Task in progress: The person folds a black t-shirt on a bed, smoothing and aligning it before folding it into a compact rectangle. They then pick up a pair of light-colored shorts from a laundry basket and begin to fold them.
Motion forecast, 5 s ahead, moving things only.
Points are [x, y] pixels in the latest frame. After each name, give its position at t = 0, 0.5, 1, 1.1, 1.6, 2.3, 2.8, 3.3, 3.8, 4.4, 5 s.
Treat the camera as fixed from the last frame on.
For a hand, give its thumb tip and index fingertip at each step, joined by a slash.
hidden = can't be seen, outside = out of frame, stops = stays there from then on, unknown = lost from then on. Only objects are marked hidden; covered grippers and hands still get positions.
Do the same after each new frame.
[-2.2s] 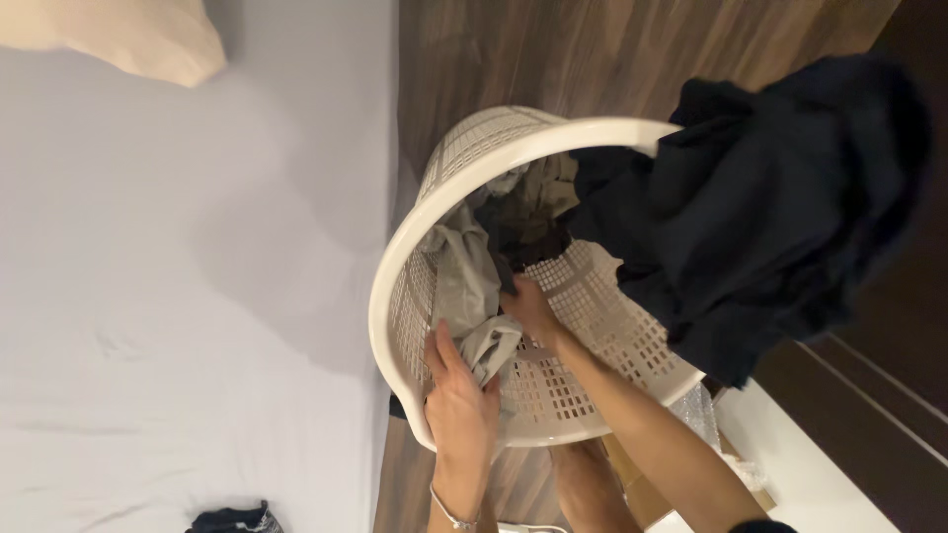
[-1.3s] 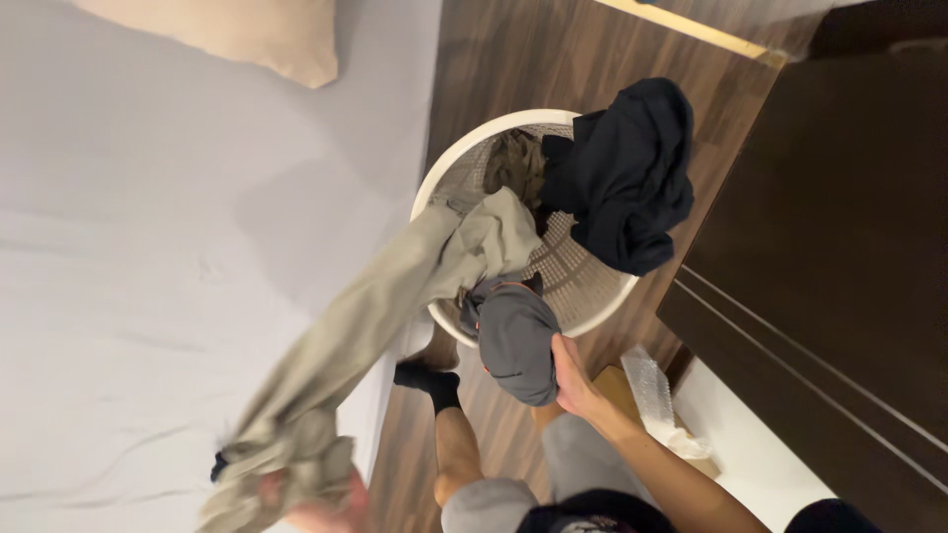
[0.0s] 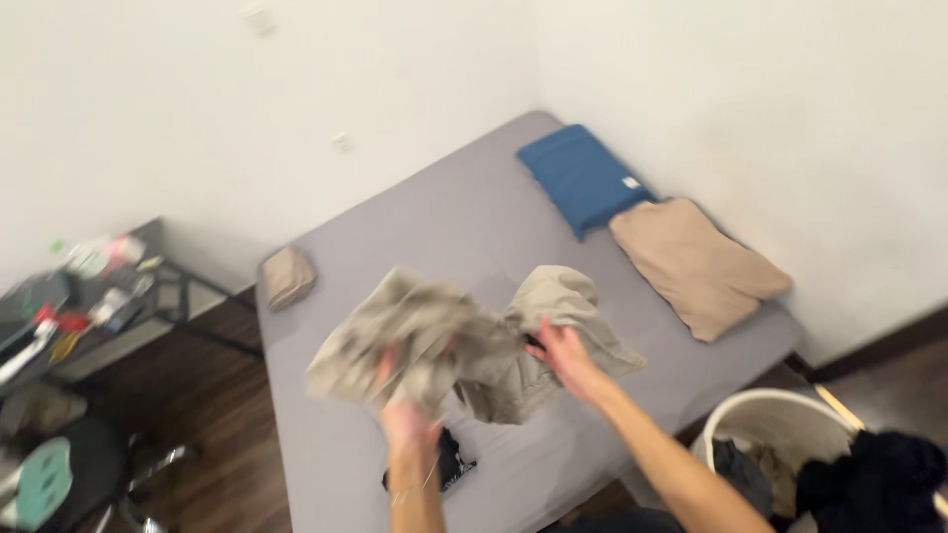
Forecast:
light khaki drawstring pants: [467, 348] [470, 327] [489, 327] [487, 340] [501, 345] [499, 342] [533, 362] [515, 337] [525, 345] [520, 343] [514, 342]
left hand: [389, 354]/[401, 331] [454, 307]/[409, 264] [469, 352]/[465, 321] [457, 342]/[458, 318] [449, 333]/[451, 319] [466, 309]/[480, 298] [518, 353]/[517, 338] [482, 319]/[498, 314] [512, 352]/[511, 350] [496, 334]/[500, 324] [491, 332]/[491, 318]
right hand: [537, 322]/[537, 303] [509, 286]/[493, 289] [492, 277]/[492, 250] [487, 340]/[503, 260] [523, 294]/[511, 286] [530, 317]/[522, 317] [527, 295]/[509, 311] [527, 338]/[527, 313] [541, 297]/[530, 302] [544, 311]/[532, 303] [535, 334]/[526, 317]

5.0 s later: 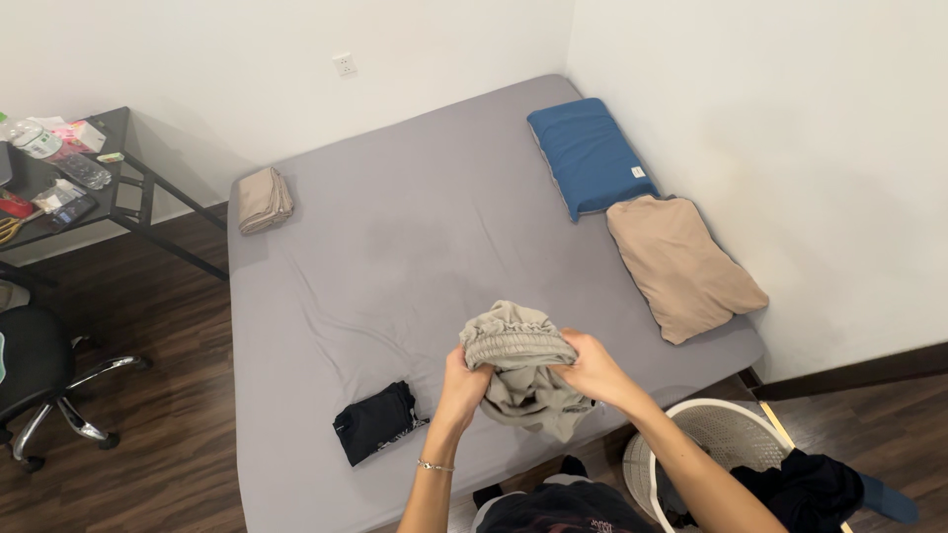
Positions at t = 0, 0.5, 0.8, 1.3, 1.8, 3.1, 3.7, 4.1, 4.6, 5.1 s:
light khaki drawstring pants: [521, 367] [516, 364] [522, 360] [518, 375] [505, 373] [538, 400] [516, 383] [512, 375] [538, 355] [513, 376]
left hand: [499, 353]/[500, 336] [474, 352]/[475, 324] [494, 374]/[486, 348] [500, 387]/[498, 363] [482, 384]/[482, 364] [514, 377]/[522, 366] [484, 369]/[506, 361] [483, 369]/[491, 355] [422, 346]/[439, 347] [468, 342]/[454, 328]
right hand: [545, 364]/[537, 342] [535, 376]/[529, 337] [564, 374]/[551, 340] [556, 389]/[547, 350] [547, 406]/[538, 358] [558, 366]/[538, 367] [555, 371]/[545, 335] [642, 293]/[631, 296] [709, 283]/[749, 268] [555, 319]/[537, 315]

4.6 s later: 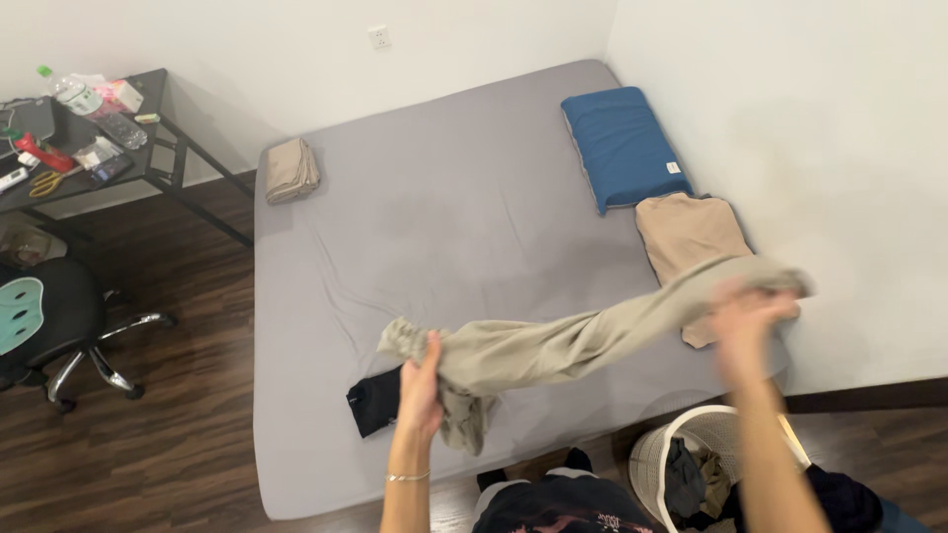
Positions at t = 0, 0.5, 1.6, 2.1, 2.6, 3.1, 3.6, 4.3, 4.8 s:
light khaki drawstring pants: [548, 349] [522, 368] [599, 346] [529, 343] [504, 391] [527, 390] [519, 369] [516, 367] [513, 353]
left hand: [433, 332]/[449, 334] [480, 331]/[466, 316] [451, 348]/[468, 338] [475, 338]/[491, 336] [496, 336]/[516, 338] [484, 368]/[496, 350] [497, 363]/[492, 334] [489, 382]/[487, 352] [498, 346]/[496, 324]
right hand: [730, 289]/[773, 276] [568, 314]/[550, 309] [757, 249]/[729, 241] [564, 346]/[616, 295] [523, 366]/[518, 326] [558, 328]/[545, 326] [545, 358]/[537, 330] [535, 388]/[522, 354] [531, 370]/[521, 336]

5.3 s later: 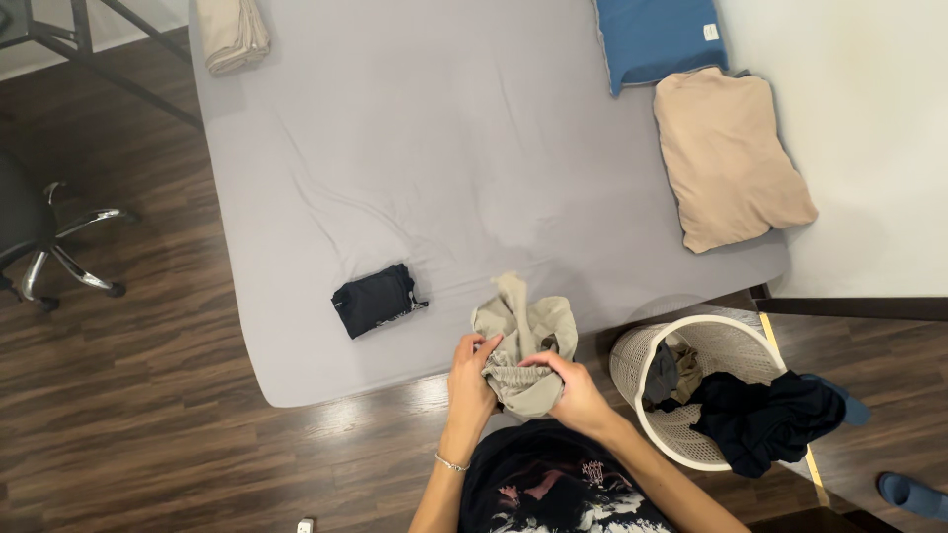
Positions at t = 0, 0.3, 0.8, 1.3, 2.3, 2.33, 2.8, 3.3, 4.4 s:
light khaki drawstring pants: [523, 355] [522, 358] [522, 369] [524, 371] [528, 412] [528, 414] [541, 433] [544, 426] [563, 388]
left hand: [493, 374]/[497, 336] [516, 375]/[514, 355] [494, 381]/[496, 352] [491, 367]/[488, 344] [503, 414]/[496, 390] [499, 412]/[492, 385] [518, 393]/[530, 378] [514, 419]/[532, 389] [308, 405]/[313, 377]
right hand: [523, 399]/[521, 362] [534, 379]/[535, 335] [534, 402]/[525, 346] [531, 413]/[524, 360] [530, 424]/[529, 374] [532, 427]/[529, 375] [549, 400]/[528, 378] [555, 383]/[544, 342] outside

